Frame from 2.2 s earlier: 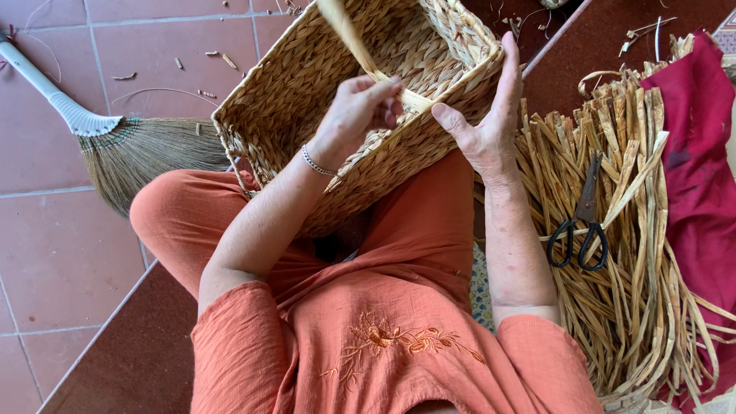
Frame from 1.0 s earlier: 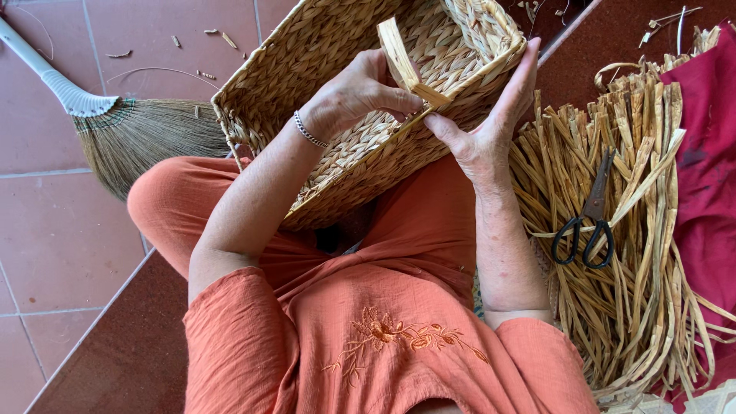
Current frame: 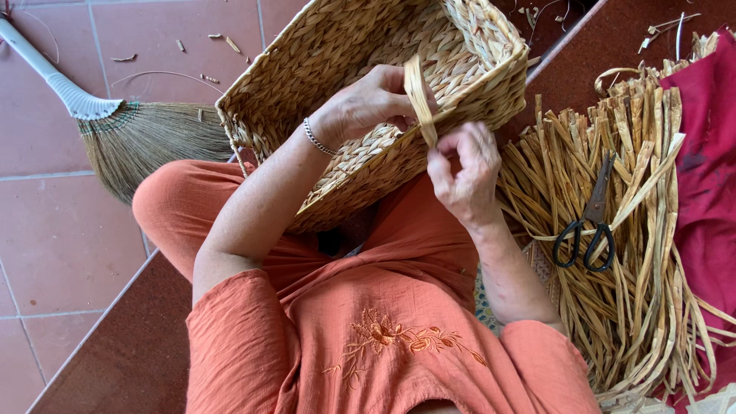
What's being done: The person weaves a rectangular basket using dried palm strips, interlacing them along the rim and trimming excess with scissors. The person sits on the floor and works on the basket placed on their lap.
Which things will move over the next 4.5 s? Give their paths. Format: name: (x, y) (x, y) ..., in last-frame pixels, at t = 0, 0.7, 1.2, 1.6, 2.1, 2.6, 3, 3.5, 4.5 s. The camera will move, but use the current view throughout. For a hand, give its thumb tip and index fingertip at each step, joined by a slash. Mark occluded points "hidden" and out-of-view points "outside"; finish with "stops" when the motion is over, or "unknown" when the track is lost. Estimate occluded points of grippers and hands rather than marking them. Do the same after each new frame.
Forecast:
rectangular woven basket: (370, 98) (379, 87) (377, 83) (376, 87) (375, 95) (379, 96) (377, 97) (378, 93) (381, 90)
dried palm strip: (420, 101) (430, 167) (429, 154) (378, 138) (382, 64) (393, 71) (402, 68) (406, 72) (426, 161)
left hand: (431, 107)/(432, 104) (429, 122)/(419, 117) (425, 121)/(422, 110) (426, 104)/(415, 106) (367, 37)/outside (375, 54)/(385, 69) (411, 111)/(411, 98) (413, 110)/(414, 101) (417, 124)/(415, 108)
right hand: (439, 148)/(446, 153) (445, 170)/(442, 153) (416, 165)/(428, 178) (449, 124)/(436, 107) (421, 123)/(444, 83) (425, 124)/(447, 86) (423, 125)/(446, 83) (422, 121)/(453, 104) (424, 212)/(441, 192)

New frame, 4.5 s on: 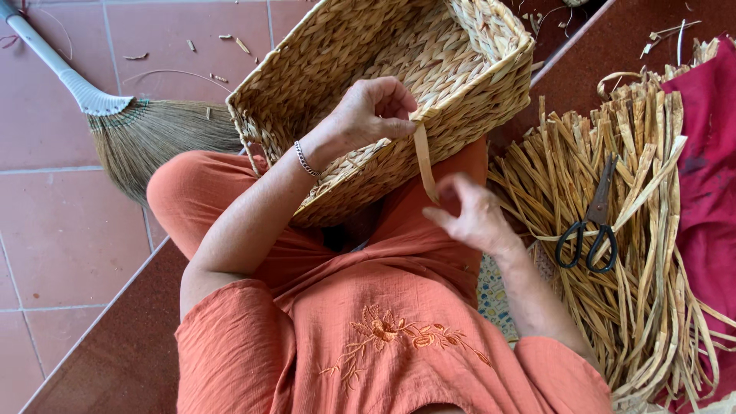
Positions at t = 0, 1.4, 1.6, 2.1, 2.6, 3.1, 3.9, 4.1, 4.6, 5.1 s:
dried palm strip: (424, 161) (379, 141) (368, 81) (384, 95) (385, 107) (388, 103) (415, 167) (408, 159) (402, 146) (372, 133)
left hand: (415, 124)/(413, 108) (411, 122)/(409, 115) (390, 94)/(396, 106) (370, 104)/(367, 68) (390, 122)/(395, 108) (396, 123)/(403, 104) (393, 127)/(402, 109) (404, 134)/(404, 116) (397, 143)/(398, 129) (399, 123)/(392, 112)
right hand: (423, 211)/(439, 192) (415, 142)/(408, 140) (425, 112)/(432, 86) (407, 128)/(425, 90) (406, 134)/(425, 90) (400, 135)/(409, 129) (429, 206)/(432, 209) (424, 206)/(425, 193) (393, 170)/(403, 183) (388, 158)/(397, 165)

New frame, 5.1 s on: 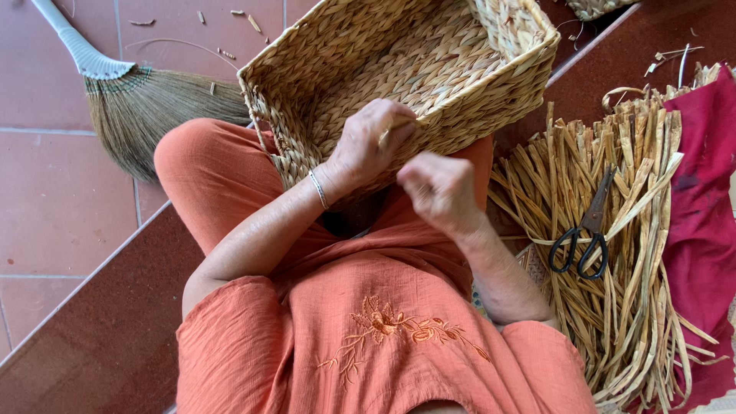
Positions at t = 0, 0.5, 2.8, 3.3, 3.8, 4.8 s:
rectangular woven basket: (397, 76) (393, 74) hidden hidden (410, 110) (397, 67)
dried palm strip: (389, 132) (386, 87) hidden hidden hidden (406, 125)
left hand: (417, 124)/(413, 113) (381, 83)/(361, 30) unknown
right hand: (405, 160)/(411, 167) (409, 128)/(427, 93) unknown

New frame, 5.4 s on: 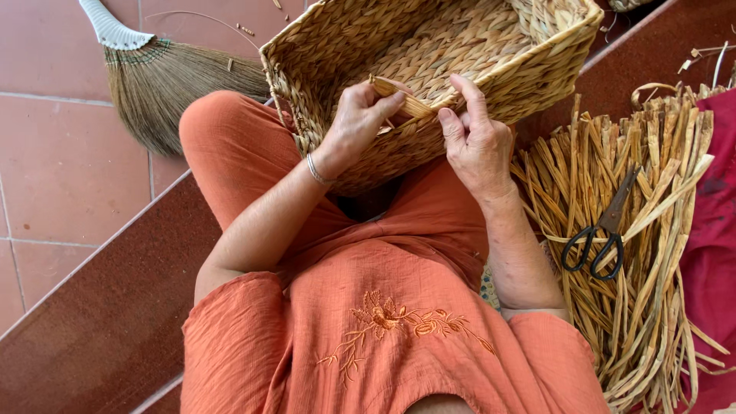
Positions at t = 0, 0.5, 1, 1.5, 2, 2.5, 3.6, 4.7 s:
rectangular woven basket: (425, 64) (429, 69) (429, 71) (428, 68) (429, 71) (428, 73) (424, 77) (439, 46)
dried palm strip: (400, 97) (417, 107) (422, 108) (423, 106) (427, 115) (419, 143) (410, 126) (420, 117)
left hand: (404, 95)/(409, 90) (398, 98)/(406, 89) (413, 116)/(420, 105) (415, 118)/(422, 107) (416, 135)/(426, 106) (408, 139)/(411, 122) (405, 118)/(406, 106) (403, 113)/(410, 109)
right hand: (439, 113)/(447, 88) (418, 130)/(455, 81) (422, 131)/(454, 90) (423, 132)/(457, 95) (419, 138)/(426, 140) (424, 159)/(425, 164) (418, 137)/(431, 142) (411, 134)/(441, 131)

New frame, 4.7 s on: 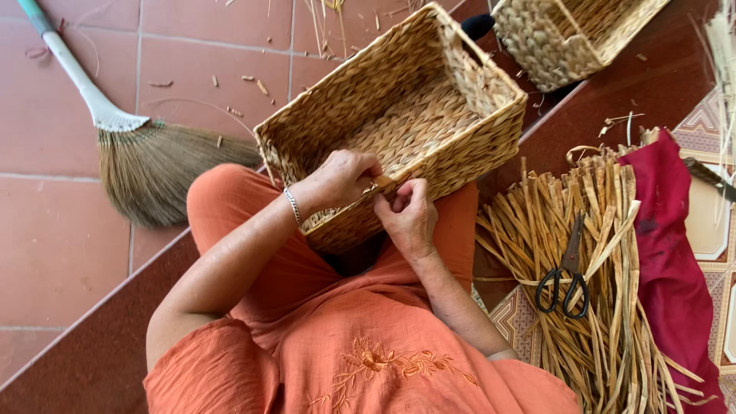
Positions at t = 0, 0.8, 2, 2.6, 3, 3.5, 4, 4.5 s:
rectangular woven basket: (391, 127) (391, 133) (400, 140) (406, 152) (409, 140) (410, 146) (384, 141) (378, 136)
black-handled scissors: (568, 268) (568, 268) (568, 268) (568, 268) (561, 272) (569, 292) (449, 209) (422, 162)
left hand: (368, 179)/(374, 175) (368, 185)/(372, 175) (371, 181)/(366, 182) (363, 152)/(365, 153) (361, 135)/(360, 144) (370, 140)/(370, 143) (369, 116)/(375, 108) (368, 122)/(376, 113)
right hand: (376, 196)/(402, 192) (375, 196)/(381, 192) (463, 177)/(496, 163) (461, 158)/(476, 142) (541, 294)/(549, 290) (553, 301)/(580, 300) (435, 237)/(466, 205) (410, 192)/(436, 156)

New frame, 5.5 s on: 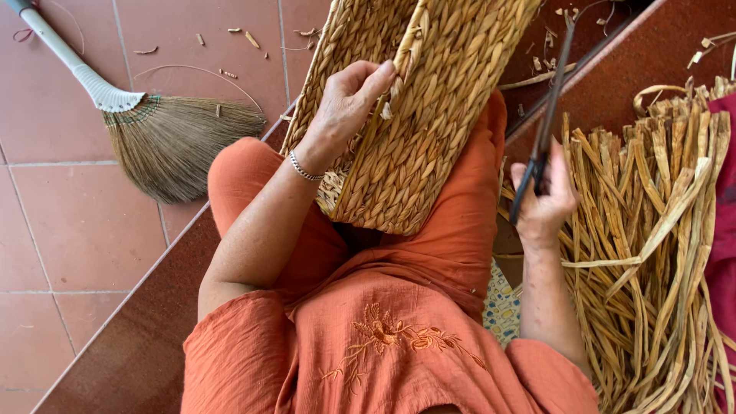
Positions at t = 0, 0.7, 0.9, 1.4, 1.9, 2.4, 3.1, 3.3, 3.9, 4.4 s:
rectangular woven basket: (403, 106) (425, 78) (429, 72) (430, 67) (425, 76) (439, 111) stops
black-handled scissors: (539, 149) (691, 301) (683, 300) (674, 305) stops
long dried palm strip: (653, 239) (653, 239) (653, 239) (687, 235) (686, 249) outside (691, 245) (624, 233) (548, 209) (530, 216)
left hand: (388, 73)/(391, 78) (396, 71)/(389, 79) (395, 63)/(387, 79) (394, 65)/(387, 84) (395, 64)/(390, 78) (545, 199)/(574, 171) (495, 189)/(488, 188) (486, 191)/(479, 191) (498, 184)/(500, 150) (468, 147)/(477, 143)
right hand: (512, 162)/(543, 135) (660, 303)/(695, 310) (656, 303)/(694, 310) (661, 233)/(668, 236) (682, 228)/(686, 230) outside (722, 249)/(709, 243) (647, 246)/(644, 245) (539, 206)/(532, 206) (531, 224)/(526, 222)

